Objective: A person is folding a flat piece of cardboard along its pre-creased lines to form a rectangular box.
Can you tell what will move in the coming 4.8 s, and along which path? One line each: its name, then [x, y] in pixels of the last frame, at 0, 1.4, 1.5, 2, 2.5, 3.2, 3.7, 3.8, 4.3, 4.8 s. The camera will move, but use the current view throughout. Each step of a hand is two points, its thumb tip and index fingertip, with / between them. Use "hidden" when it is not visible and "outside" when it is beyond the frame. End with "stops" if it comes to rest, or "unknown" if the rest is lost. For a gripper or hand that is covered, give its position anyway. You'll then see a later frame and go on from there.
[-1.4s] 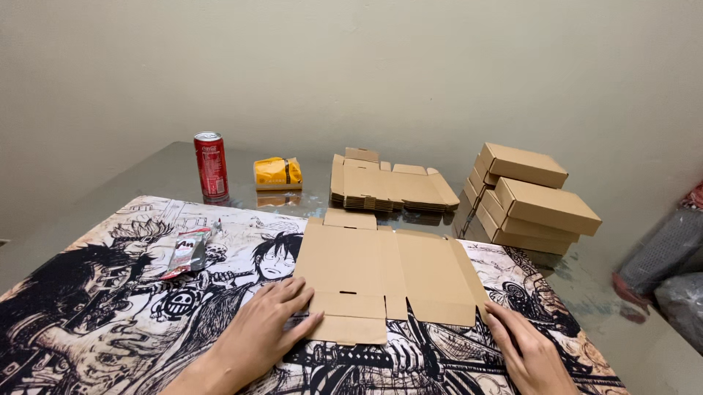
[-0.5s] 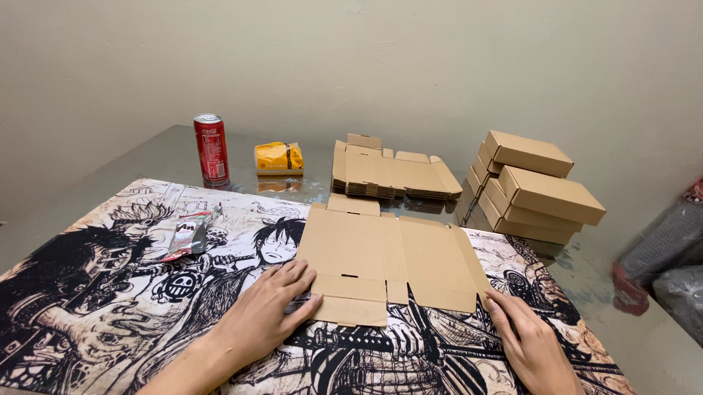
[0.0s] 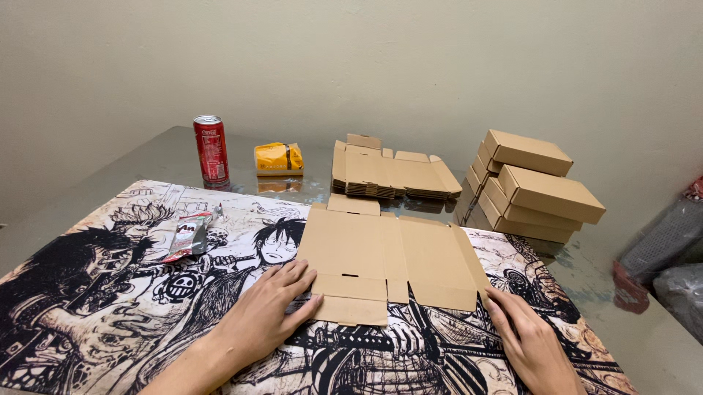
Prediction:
left hand: [321, 308]/[317, 276] [322, 310]/[329, 292] [322, 310]/[330, 292] [322, 311]/[331, 287] [322, 310]/[330, 293] [323, 310]/[330, 293] [322, 309]/[327, 295] [322, 309]/[328, 293] stops
right hand: [492, 314]/[486, 295] [499, 313]/[497, 298] [500, 312]/[497, 298] [496, 314]/[493, 300] [491, 315]/[486, 300] [476, 308]/[481, 287] [479, 305]/[480, 294] [478, 306]/[479, 292] [463, 313]/[462, 289] [450, 316]/[450, 287]

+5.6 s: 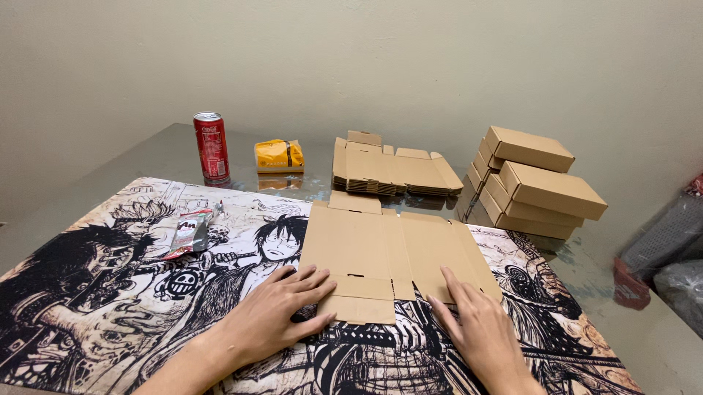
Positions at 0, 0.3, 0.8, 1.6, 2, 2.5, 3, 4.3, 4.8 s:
right hand: [431, 311]/[445, 270] [428, 316]/[428, 281] [414, 312]/[417, 277] [413, 310]/[412, 281] [412, 302]/[414, 276] [426, 296]/[431, 277] [433, 294]/[438, 277] stops

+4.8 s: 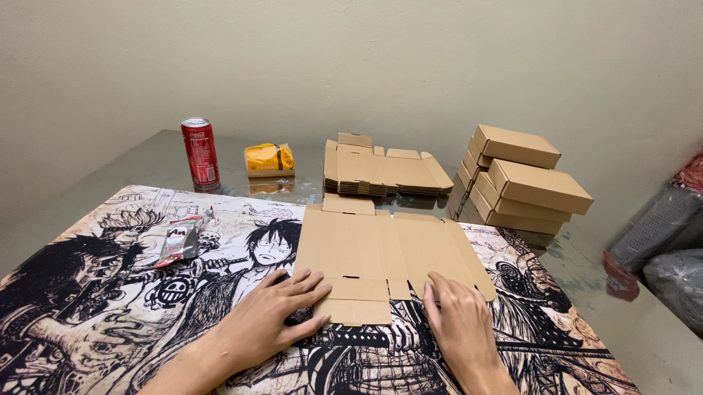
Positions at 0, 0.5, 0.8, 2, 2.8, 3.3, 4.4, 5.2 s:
right hand: [426, 298]/[431, 278] [425, 298]/[429, 281] [426, 299]/[429, 280] [422, 301]/[425, 285] [402, 307]/[404, 283] [391, 311]/[391, 286] [378, 313]/[371, 287] [376, 318]/[373, 300]

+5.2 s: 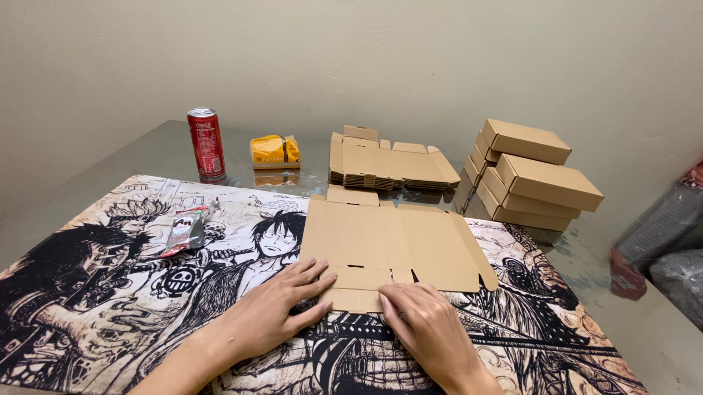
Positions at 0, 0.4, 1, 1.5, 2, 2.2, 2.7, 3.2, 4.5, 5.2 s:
flat brown cardboard box blank: [390, 242] [390, 243] [359, 246] [380, 267] [390, 257] [378, 259] [371, 262] [370, 262] [368, 259] [366, 253]
left hand: [331, 312]/[337, 278] [331, 314]/[340, 285] [367, 372]/[364, 326] outside/[413, 388] [314, 289]/[320, 256] [315, 296]/[318, 260] [312, 284]/[299, 296] [311, 289]/[320, 271] [323, 307]/[325, 266] [315, 301]/[325, 269]
right hand: [382, 312]/[379, 293] [378, 311]/[376, 297] [389, 305]/[388, 286] [418, 310]/[433, 315] [439, 295]/[443, 272] [435, 300]/[436, 274] [435, 293]/[437, 273] [426, 302]/[428, 272] [422, 299]/[419, 277] [434, 294]/[439, 269]

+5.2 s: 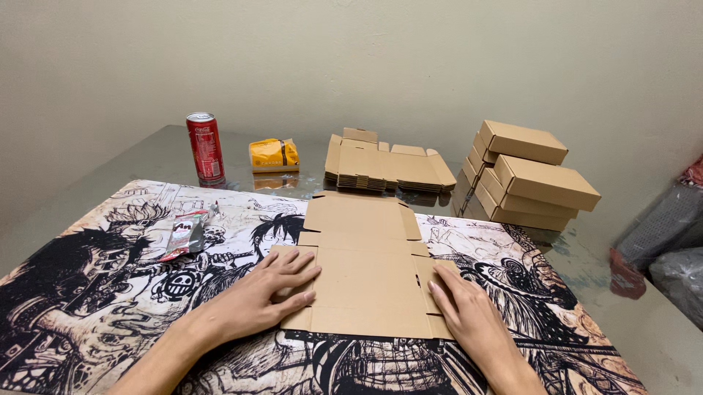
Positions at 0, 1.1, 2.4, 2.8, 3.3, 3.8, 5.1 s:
flat brown cardboard box blank: [365, 255] [368, 252] [369, 251] [370, 251] [375, 251] [375, 253] [346, 259]
left hand: [314, 303]/[324, 271] [298, 286]/[311, 261] [301, 287]/[306, 274] [316, 309]/[317, 270] [318, 310]/[319, 284] [321, 312]/[320, 304] [335, 309]/[323, 307]
right hand: [432, 295]/[438, 270] [439, 294]/[441, 275] [444, 295]/[444, 287] [443, 297]/[441, 308] [429, 322]/[425, 329] [434, 314]/[428, 325] [435, 300]/[438, 280]

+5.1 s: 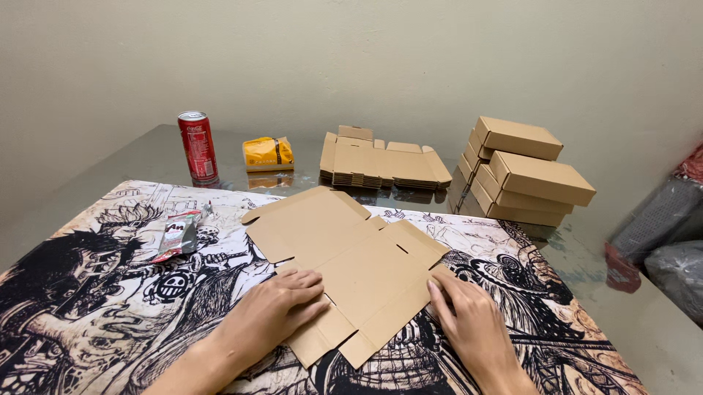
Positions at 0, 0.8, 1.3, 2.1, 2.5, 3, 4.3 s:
left hand: [330, 309]/[318, 307] [323, 310]/[324, 300] [322, 311]/[330, 289] [321, 313]/[329, 279] stops
right hand: [430, 299]/[433, 278] [416, 299]/[424, 274] [411, 300]/[419, 271] [413, 300]/[409, 278] [406, 308]/[400, 286] [401, 314]/[395, 294] [385, 325]/[376, 302]

